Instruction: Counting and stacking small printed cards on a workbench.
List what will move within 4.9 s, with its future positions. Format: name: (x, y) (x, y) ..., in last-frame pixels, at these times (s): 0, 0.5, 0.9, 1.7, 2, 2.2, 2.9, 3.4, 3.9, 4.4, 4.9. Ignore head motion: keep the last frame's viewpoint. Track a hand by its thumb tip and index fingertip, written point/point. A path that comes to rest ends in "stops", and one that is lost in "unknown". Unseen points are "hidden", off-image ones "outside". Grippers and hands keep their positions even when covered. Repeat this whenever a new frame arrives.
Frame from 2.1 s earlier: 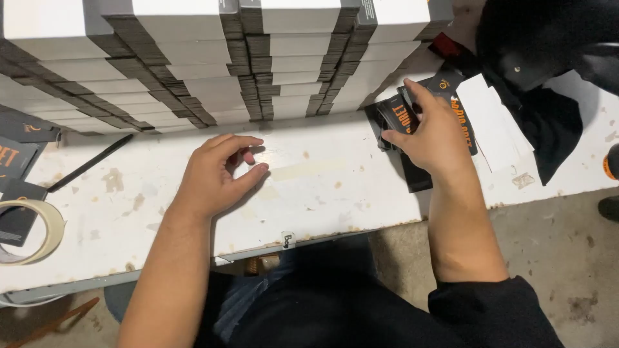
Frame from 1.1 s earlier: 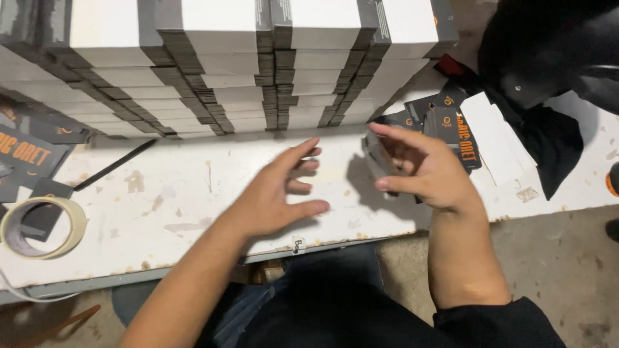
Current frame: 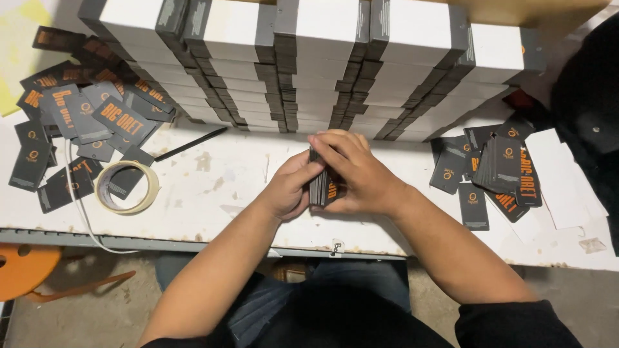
stack of black and orange printed cards: (324, 178) (320, 166) (322, 157) (327, 160) (330, 158) (331, 154) (330, 153) (320, 157) (315, 160) (329, 156) (328, 156)
left hand: (323, 161)/(343, 154) (333, 175)/(337, 165) (326, 165)/(333, 147) (333, 167)/(336, 156) (326, 168)/(332, 152) (322, 161)/(329, 146) (316, 163)/(326, 146) (305, 151)/(324, 143) (316, 163)/(318, 148) (330, 165)/(332, 157) (325, 164)/(333, 154)
right hand: (311, 213)/(310, 138) (321, 191)/(332, 137) (337, 156)/(343, 144) (348, 152)/(364, 148) (354, 151)/(360, 145) (361, 141)/(360, 125) (357, 141)/(356, 135) (341, 171)/(337, 169) (335, 168)/(355, 145) (356, 137)/(353, 136) (346, 142)/(343, 140)

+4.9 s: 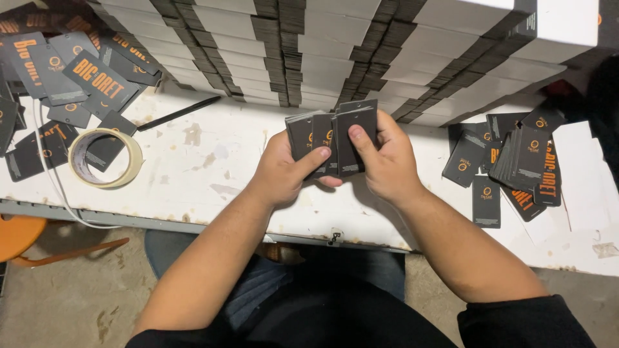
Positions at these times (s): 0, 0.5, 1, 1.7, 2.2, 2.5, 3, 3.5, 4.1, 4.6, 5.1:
stack of black and orange printed cards: (332, 138) (333, 137) (329, 136) (336, 139) (343, 139) (333, 134) (334, 150) (329, 148) (314, 152) (322, 178) (322, 177)
left hand: (329, 149)/(338, 138) (325, 147)/(339, 136) (306, 148)/(332, 122) (318, 155)/(334, 146) (314, 161)/(327, 134) (310, 146)/(323, 131) (322, 149)/(323, 131) (356, 185)/(305, 101) (317, 139)/(317, 108) (345, 182)/(338, 115) (330, 153)/(342, 144)
right hand: (354, 123)/(351, 120) (358, 121)/(354, 123) (376, 112)/(368, 109) (359, 123)/(358, 121) (364, 127)/(361, 105) (354, 135)/(352, 112) (343, 147)/(334, 121) (319, 156)/(344, 138) (319, 193)/(315, 125) (305, 213)/(322, 142) (304, 210)/(325, 138)

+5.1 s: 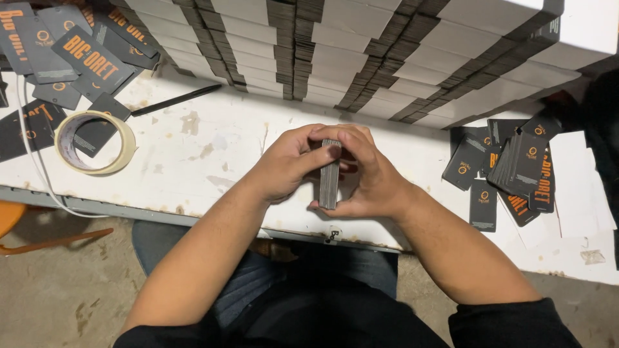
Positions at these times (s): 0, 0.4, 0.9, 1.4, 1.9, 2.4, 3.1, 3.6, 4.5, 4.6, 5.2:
stack of black and orange printed cards: (329, 174) (339, 155) (336, 155) (338, 143) (331, 139) (324, 136) (335, 140) (339, 138) (344, 136) stops
left hand: (339, 150)/(350, 141) (346, 194)/(352, 153) (344, 168)/(356, 154) (334, 153)/(345, 132) (340, 158)/(338, 134) (339, 156)/(335, 133) (336, 150)/(337, 130) (336, 148)/(339, 127) stops
right hand: (307, 207)/(337, 133) (312, 207)/(349, 115) (311, 215)/(353, 121) (353, 134)/(352, 101) (355, 131)/(345, 131) (395, 131)/(390, 111) (367, 124)/(359, 108) (376, 121)/(371, 115) (387, 121)/(379, 102) (374, 127)/(371, 112) (371, 128)/(372, 93)

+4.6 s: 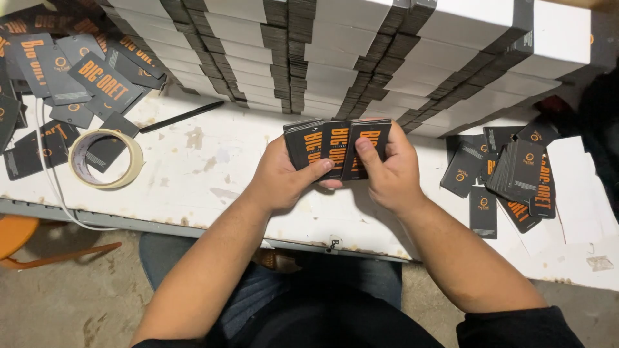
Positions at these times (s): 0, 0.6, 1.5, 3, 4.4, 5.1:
left hand: (333, 162)/(338, 140) (330, 161)/(337, 138) (314, 154)/(326, 136) (323, 154)/(335, 138) (312, 159)/(325, 157) (337, 175)/(352, 133)
right hand: (368, 138)/(364, 124) (363, 139)/(364, 107) (380, 132)/(384, 125) (354, 142)/(360, 111) (340, 156)/(342, 140) (344, 176)/(348, 158)

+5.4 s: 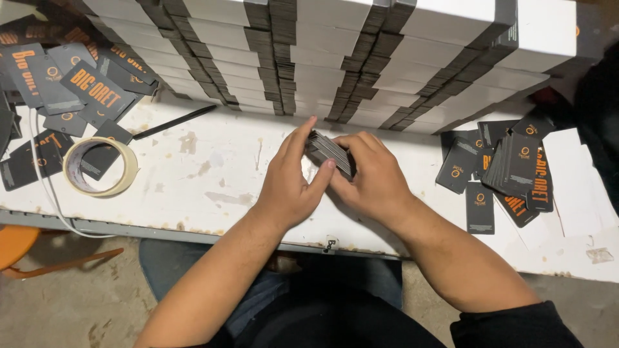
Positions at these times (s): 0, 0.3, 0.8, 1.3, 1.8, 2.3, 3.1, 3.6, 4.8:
stack of black and orange printed cards: (330, 155) (318, 155) (322, 182) (323, 179) (326, 178) (329, 180) (324, 175) stops
black card with orange logo: (480, 208) (480, 208) (480, 208) (480, 208) (480, 208) (485, 206) (494, 176) (471, 168) (450, 159)
black card with orange logo: (457, 168) (457, 168) (457, 168) (457, 168) (457, 168) (457, 168) (457, 168) (446, 169) (412, 170)
left hand: (330, 161)/(313, 115) (332, 162)/(314, 118) (333, 181)/(323, 121) (337, 190)/(323, 123) (334, 176)/(327, 124) (343, 181)/(344, 151) (338, 170)/(341, 148) (338, 171)/(341, 149) (335, 173)/(336, 138)
right hand: (331, 166)/(334, 143) (314, 169)/(324, 145) (309, 227)/(311, 145) (303, 218)/(317, 125) (323, 249)/(332, 132) (470, 214)/(494, 209) (504, 193)/(479, 148) (490, 185)/(451, 150) (428, 162)/(416, 148)

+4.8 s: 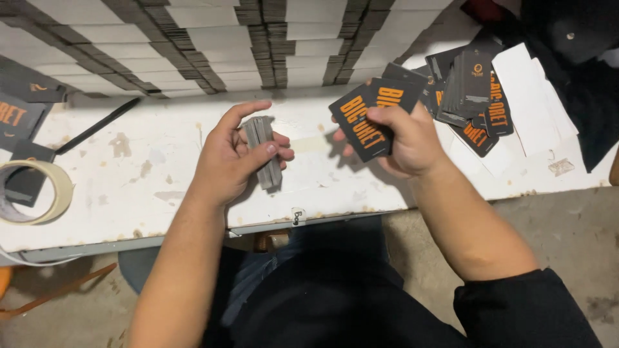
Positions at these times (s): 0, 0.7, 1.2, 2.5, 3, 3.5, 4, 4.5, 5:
stack of black and orange printed cards: (263, 153) (241, 136) (241, 140) (255, 135) (259, 140) (224, 128) (242, 136) (259, 133) (273, 129)
black card with orange logo: (392, 104) (261, 118) (275, 114) hidden hidden hidden hidden hidden hidden
left hand: (276, 145)/(270, 107) (251, 122)/(245, 106) (260, 131)/(247, 107) (284, 156)/(262, 114) (276, 144)/(258, 113) (253, 128)/(219, 102) (256, 128)/(226, 98) (227, 117)/(233, 98) (258, 143)/(272, 103)
right hand: (369, 113)/(357, 100) (250, 153)/(254, 139) (267, 106)/(270, 135) (261, 153)/(256, 120) (247, 164)/(259, 111) (243, 179)/(246, 112) (247, 151)/(255, 127) (277, 145)/(285, 123) (288, 145)/(303, 127)

